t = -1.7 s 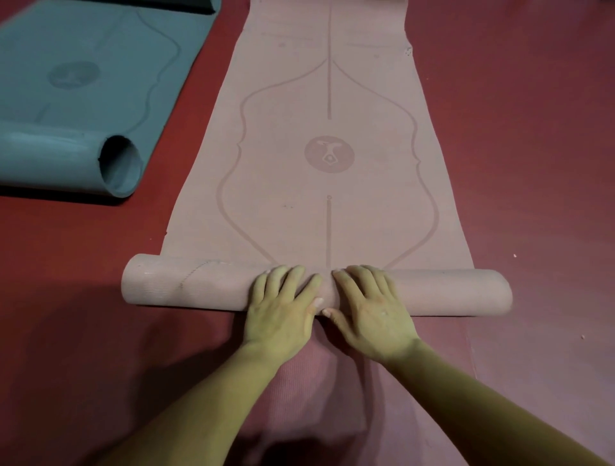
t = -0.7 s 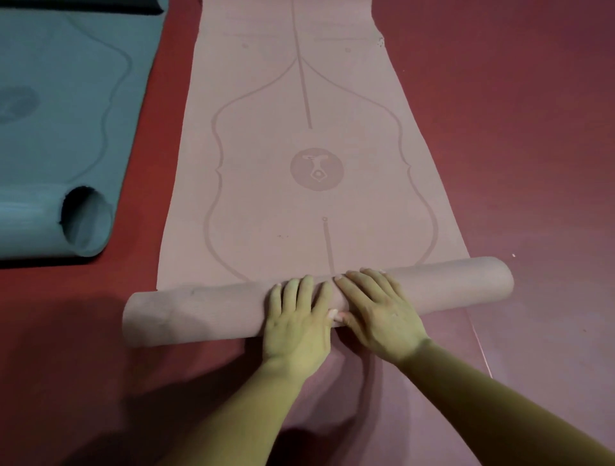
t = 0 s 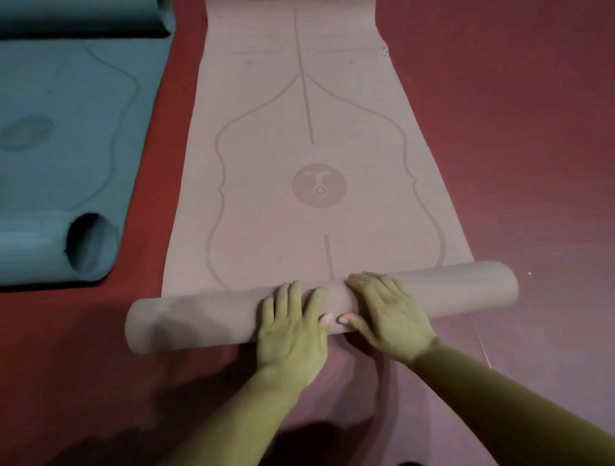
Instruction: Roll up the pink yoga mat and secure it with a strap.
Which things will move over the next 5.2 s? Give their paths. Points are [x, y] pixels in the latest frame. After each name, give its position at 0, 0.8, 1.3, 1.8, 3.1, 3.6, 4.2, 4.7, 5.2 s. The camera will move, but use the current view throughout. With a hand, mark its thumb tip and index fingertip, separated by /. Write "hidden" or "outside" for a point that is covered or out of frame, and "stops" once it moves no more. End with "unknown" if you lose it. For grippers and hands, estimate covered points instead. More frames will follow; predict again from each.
pink yoga mat: [319, 202] [321, 194] [320, 186] [320, 179] [321, 164] [324, 156] [325, 151] [323, 145] [319, 138]
left hand: [321, 318]/[311, 294] [319, 299]/[314, 278] [319, 283]/[311, 265] [314, 274]/[309, 253] [313, 245]/[300, 228] [317, 236]/[307, 219] [321, 225]/[309, 207] [316, 218]/[308, 201] [313, 201]/[305, 187]
right hand: [343, 311]/[353, 279] [337, 298]/[353, 262] [331, 286]/[349, 251] [331, 273]/[344, 243] [334, 255]/[342, 221] [334, 240]/[340, 210] [334, 226]/[338, 203] [326, 221]/[336, 196] [328, 209]/[336, 185]

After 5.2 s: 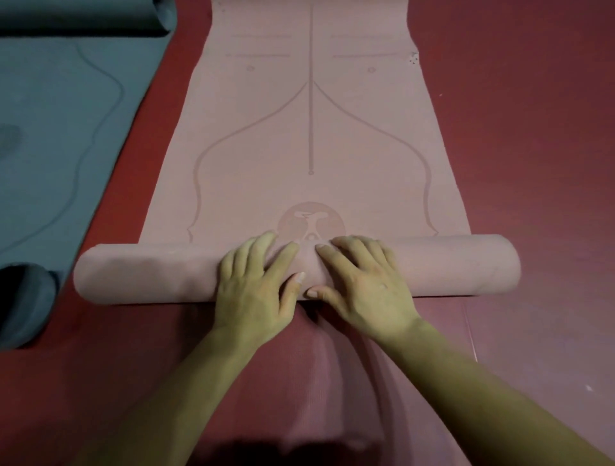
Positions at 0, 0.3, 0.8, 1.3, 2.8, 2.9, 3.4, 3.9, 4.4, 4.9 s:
pink yoga mat: [307, 184] [303, 178] [298, 163] [296, 152] [300, 111] [302, 109] [302, 101] [303, 96] [301, 90] [304, 85]
left hand: [292, 269]/[285, 245] [289, 261]/[286, 242] [290, 255]/[292, 233] [293, 244]/[292, 222] [299, 193]/[289, 179] [300, 185]/[289, 175] [299, 177]/[286, 167] [299, 165]/[287, 156] [301, 161]/[289, 150] [294, 157]/[280, 144]
right hand: [310, 283]/[327, 246] [314, 277]/[329, 240] [314, 258]/[330, 220] [314, 240]/[332, 207] [319, 185]/[338, 168] [320, 186]/[339, 167] [323, 178]/[342, 159] [319, 167]/[339, 150] [321, 159]/[339, 141] [323, 150]/[338, 132]

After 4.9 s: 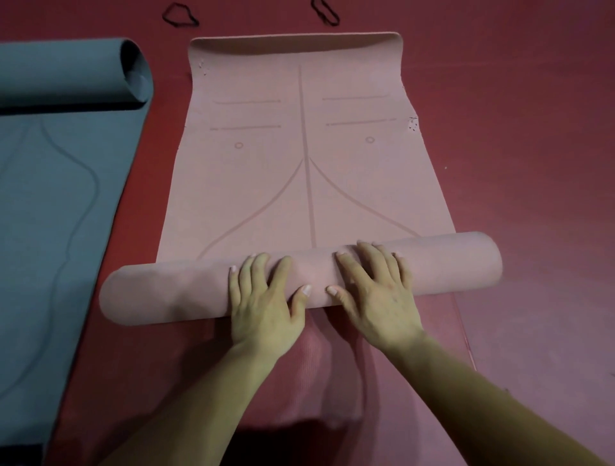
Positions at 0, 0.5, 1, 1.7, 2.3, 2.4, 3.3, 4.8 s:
pink yoga mat: [306, 204] [304, 192] [309, 172] [305, 164] [305, 160] [305, 159] [294, 139] [282, 116]
left hand: [301, 289]/[282, 266] [304, 279]/[286, 254] [307, 260]/[286, 242] [306, 249]/[293, 229] [300, 233]/[289, 215] [300, 228]/[289, 212] [291, 193]/[281, 183] [284, 164]/[284, 153]
right hand: [334, 283]/[347, 253] [331, 275]/[344, 242] [331, 252]/[342, 226] [326, 234]/[345, 213] [318, 229]/[333, 204] [315, 234]/[332, 205] [310, 192]/[322, 171] [303, 146]/[310, 139]

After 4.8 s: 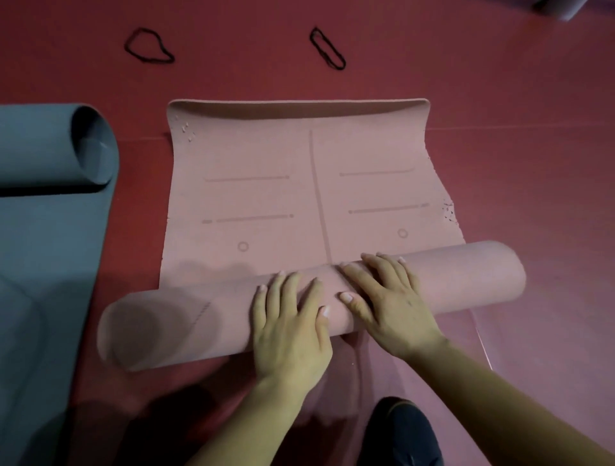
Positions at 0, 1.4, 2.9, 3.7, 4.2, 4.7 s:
pink yoga mat: [311, 236] [317, 221] [315, 201] [315, 188] [315, 179] [318, 170]
left hand: [319, 312]/[313, 285] [316, 286]/[302, 260] [308, 243]/[297, 219] [305, 225]/[295, 208] [302, 211]/[291, 200] [302, 199]/[289, 189]
right hand: [346, 290]/[346, 264] [343, 280]/[354, 252] [329, 237]/[347, 216] [331, 222]/[345, 198] [329, 203]/[339, 187] [326, 189]/[334, 174]

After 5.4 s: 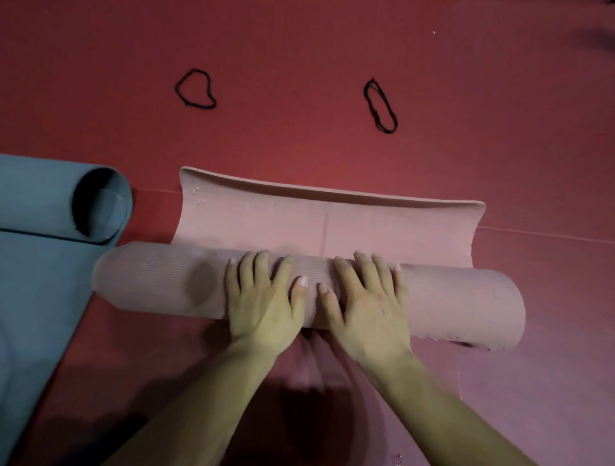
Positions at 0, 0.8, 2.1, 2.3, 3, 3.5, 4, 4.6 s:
pink yoga mat: [317, 264] [320, 245] [317, 225] [318, 226] [317, 227] [317, 230] [317, 230] [315, 223]
left hand: [295, 282]/[279, 265] [303, 250]/[291, 235] [312, 207]/[307, 207] [311, 215]/[307, 210] [316, 217]/[306, 189] [320, 217]/[313, 192] [325, 224]/[309, 196] [326, 206]/[305, 201]
right hand: [328, 287]/[341, 264] [339, 253]/[351, 240] [338, 200]/[347, 204] [332, 194]/[340, 182] [330, 200]/[338, 206] [331, 207]/[341, 212] [337, 204]/[365, 212] [352, 197]/[361, 207]

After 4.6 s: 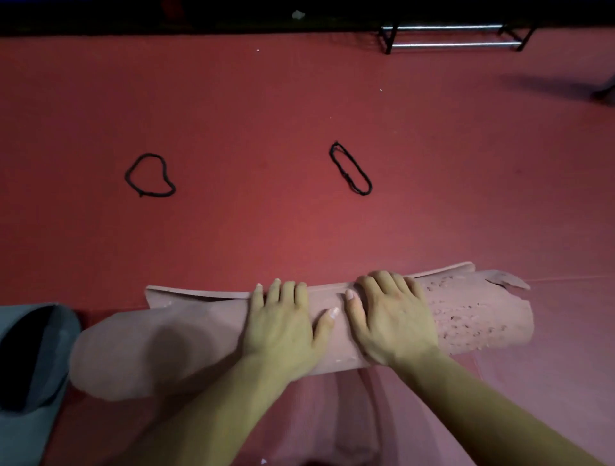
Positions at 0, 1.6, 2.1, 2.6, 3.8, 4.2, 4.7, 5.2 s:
pink yoga mat: [317, 329] [301, 303] [298, 302] [300, 318] [264, 336] [247, 274] [231, 22] hidden
left hand: [329, 311]/[298, 298] [345, 267]/[326, 271] [330, 268]/[313, 259] [256, 279]/[247, 268] [147, 306]/[147, 302] [139, 229]/[68, 236] outside unknown
right hand: [354, 292]/[364, 296] [347, 263]/[349, 260] [326, 253]/[318, 253] [252, 279]/[261, 274] [171, 370]/[192, 288] [158, 273]/[198, 197] outside unknown

